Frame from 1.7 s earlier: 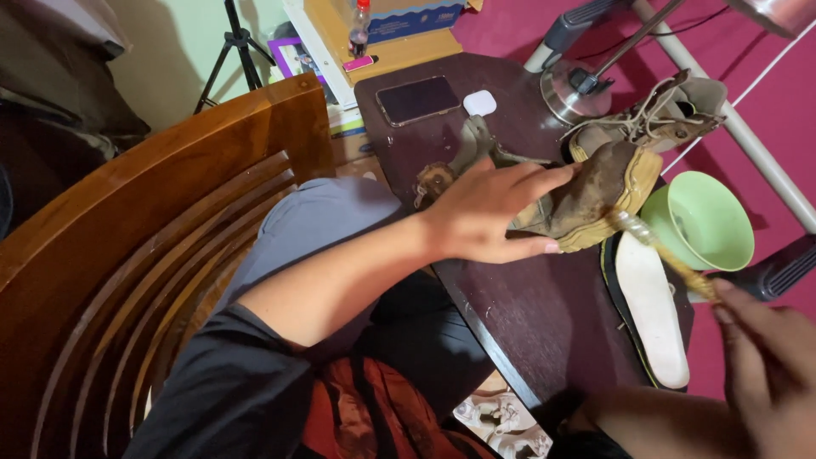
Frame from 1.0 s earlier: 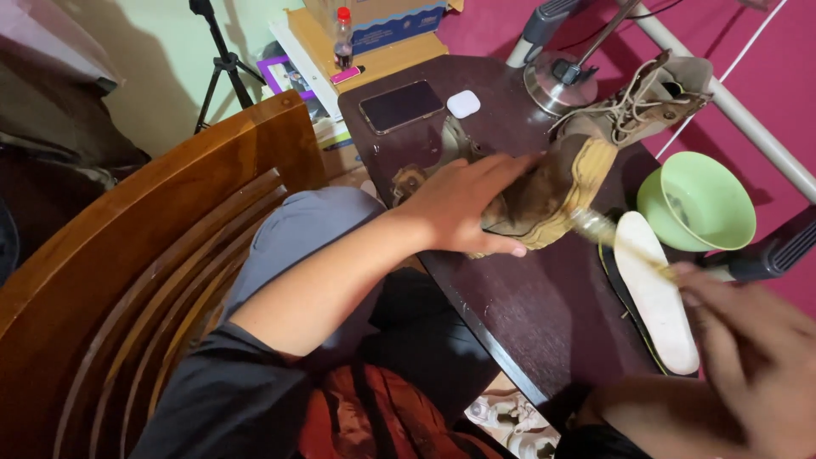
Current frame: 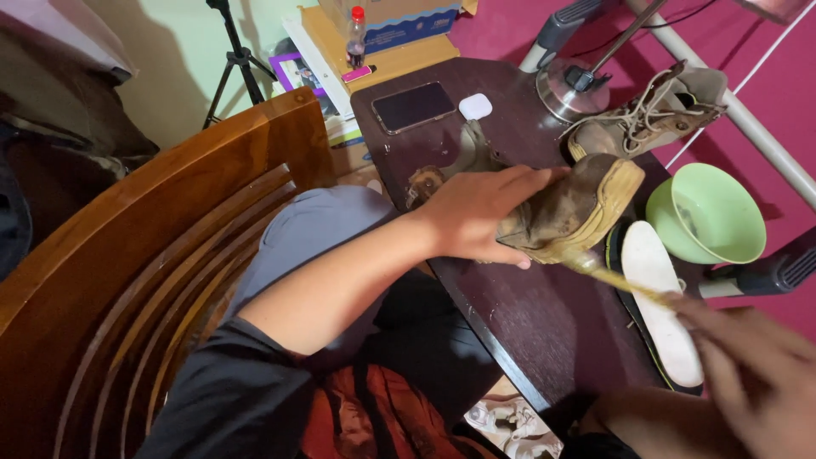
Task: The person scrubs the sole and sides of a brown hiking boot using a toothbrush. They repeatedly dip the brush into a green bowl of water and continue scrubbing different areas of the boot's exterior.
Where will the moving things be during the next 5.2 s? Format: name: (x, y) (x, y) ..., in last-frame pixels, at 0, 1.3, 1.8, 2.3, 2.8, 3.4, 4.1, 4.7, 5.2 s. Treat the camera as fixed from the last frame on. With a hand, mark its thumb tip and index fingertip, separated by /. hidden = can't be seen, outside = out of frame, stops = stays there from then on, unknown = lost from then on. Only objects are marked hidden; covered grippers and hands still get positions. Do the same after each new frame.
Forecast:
brown hiking boot without laces: (546, 210) (546, 201) (544, 195) (542, 190) (541, 188) (540, 189) (526, 169) (526, 167) (512, 158)
yellow toothbrush: (620, 282) (641, 268) (636, 239) (599, 253) (593, 261) (587, 256) (560, 232) (545, 241) (533, 233)
left hand: (527, 266)/(552, 172) (519, 256)/(543, 170) (515, 249)/(542, 166) (515, 244)/(540, 159) (508, 245)/(539, 160) (505, 248)/(537, 162) (532, 199)/(530, 133) (532, 199)/(528, 133) (528, 181)/(515, 117)
right hand: (686, 329)/(675, 294) (694, 317)/(680, 288) (691, 289)/(675, 267) (674, 285)/(662, 264) (666, 293)/(651, 272) (652, 283)/(636, 262) (609, 242)/(596, 230) (596, 248)/(583, 238) (580, 245)/(564, 235)

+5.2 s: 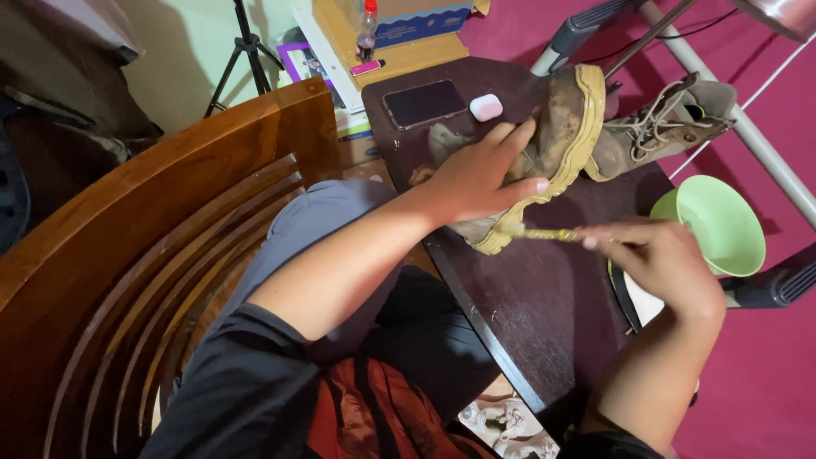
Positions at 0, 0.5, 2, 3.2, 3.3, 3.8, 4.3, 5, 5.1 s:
brown hiking boot without laces: (529, 159) (520, 156) (520, 155) (523, 157) (524, 160) (531, 173) (533, 175) (542, 185) (544, 190)
yellow toothbrush: (543, 235) (533, 238) (538, 240) (568, 235) (576, 219) (584, 233) (584, 239) (608, 248) (614, 247)
left hand: (544, 182)/(533, 119) (540, 174)/(525, 113) (545, 169)/(524, 108) (544, 167)/(530, 121) (546, 172)/(533, 123) (550, 185)/(540, 138) (548, 187)/(541, 143) (549, 202)/(548, 154) (550, 209)/(554, 160)
right hand: (590, 249)/(574, 239) (579, 251)/(564, 239) (580, 245)/(566, 237) (624, 245)/(614, 236) (627, 245)/(618, 232) (638, 254)/(631, 246) (638, 256)/(631, 246) (676, 264)/(668, 258) (678, 272)/(670, 265)

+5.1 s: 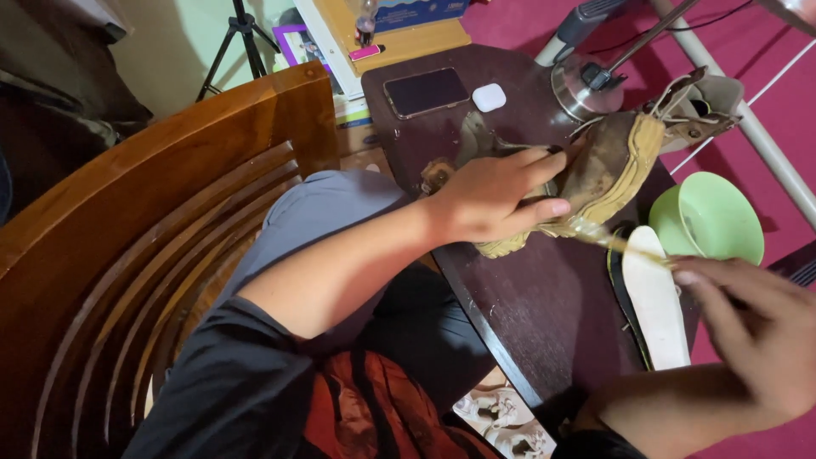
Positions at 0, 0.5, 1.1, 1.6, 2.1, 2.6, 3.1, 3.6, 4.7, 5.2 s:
brown hiking boot without laces: (556, 186) (560, 190) (558, 187) (559, 189) (561, 190) (557, 186) (554, 181) (548, 173) (555, 182) (566, 199)
yellow toothbrush: (625, 246) (664, 247) (607, 267) (619, 265) (621, 260) (625, 258) (630, 251) (612, 242) (673, 234) (668, 265)
left hand: (563, 207)/(567, 155) (566, 211)/(579, 154) (565, 210)/(573, 154) (565, 211)/(573, 155) (566, 211)/(574, 156) (567, 204)/(565, 154) (567, 195)/(563, 149) (564, 186)/(558, 149) (563, 202)/(563, 153) (567, 225)/(584, 165)
right hand: (690, 274)/(681, 266) (706, 290)/(693, 282) (685, 293)/(669, 283) (697, 296)/(682, 281) (689, 294)/(678, 278) (690, 292)/(680, 279) (690, 284)/(685, 269) (670, 269)/(662, 258) (721, 282)/(721, 265) (731, 303)/(725, 281)

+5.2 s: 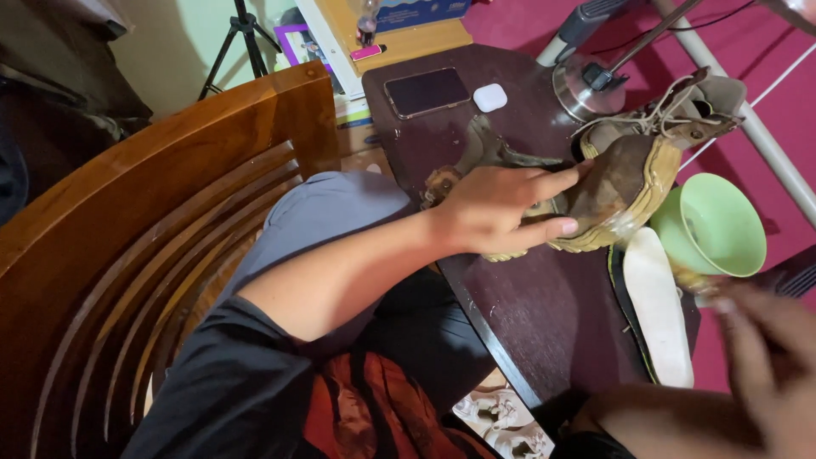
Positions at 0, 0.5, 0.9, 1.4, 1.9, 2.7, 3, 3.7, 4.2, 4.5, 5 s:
brown hiking boot without laces: (566, 199) (578, 223) (577, 216) (569, 204) (559, 185) (562, 195) (567, 198) (571, 197) (568, 194) (556, 179) (574, 193)
yellow toothbrush: (669, 265) (717, 267) (721, 281) (668, 271) (598, 260) (583, 258) (593, 262) (543, 262) (559, 264) (559, 262) (549, 261)
left hand: (567, 225)/(585, 164) (575, 252)/(601, 187) (575, 247)/(602, 183) (573, 232)/(594, 170) (569, 207)/(572, 153) (569, 220)/(584, 160) (573, 223)/(591, 160) (574, 223)/(581, 171) (574, 220)/(582, 166) (568, 202)/(564, 148) (598, 222)/(585, 183)
right hand: (733, 304)/(727, 282) (771, 329)/(766, 307) (763, 348)/(755, 331) (721, 322)/(720, 299) (666, 285)/(661, 274) (633, 272)/(633, 265) (638, 276)/(644, 272) (585, 270)/(589, 270) (592, 277)/(602, 276) stops

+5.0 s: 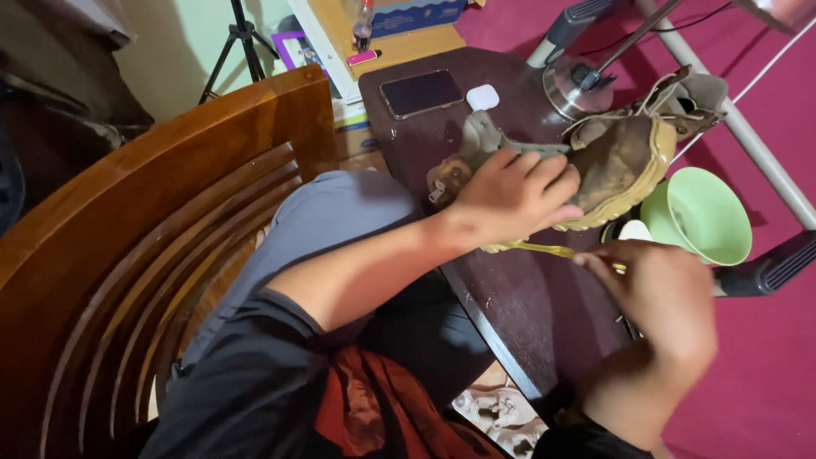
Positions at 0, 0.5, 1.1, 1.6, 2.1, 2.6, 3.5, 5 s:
brown hiking boot without laces: (561, 181) (556, 177) (536, 157) (540, 159) (546, 163) (540, 152) (539, 153) (565, 193)
yellow toothbrush: (541, 249) (519, 250) (527, 255) (547, 253) (524, 247) (500, 251) (491, 263) (542, 269)
left hand: (584, 208)/(571, 171) (578, 205)/(566, 170) (555, 177)/(541, 151) (557, 183)/(551, 146) (561, 188)/(557, 151) (561, 170)/(539, 153) (559, 180)/(533, 153) (562, 222)/(570, 189)
right hand: (582, 260)/(593, 256) (556, 255)/(561, 252) (567, 261)/(570, 261) (576, 270)/(582, 266) (555, 257)/(560, 260) (533, 279)/(533, 268) (524, 294)/(514, 280) (562, 287)/(559, 283)

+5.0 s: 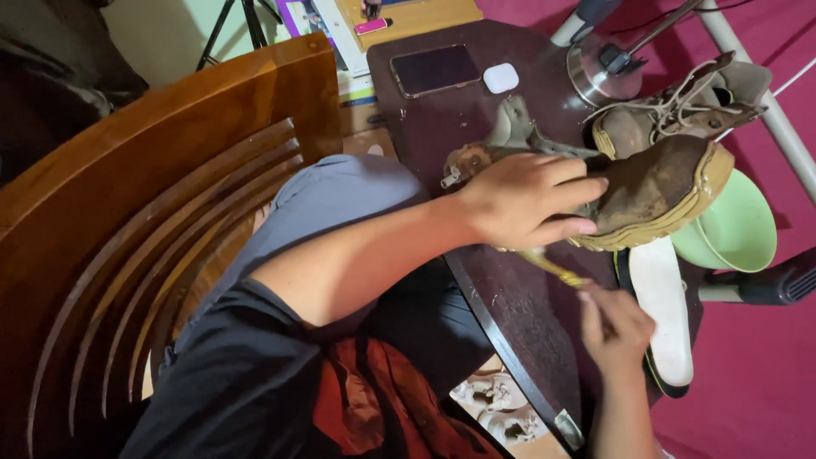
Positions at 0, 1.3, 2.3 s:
yellow toothbrush: (556, 270) (567, 270) (531, 270)

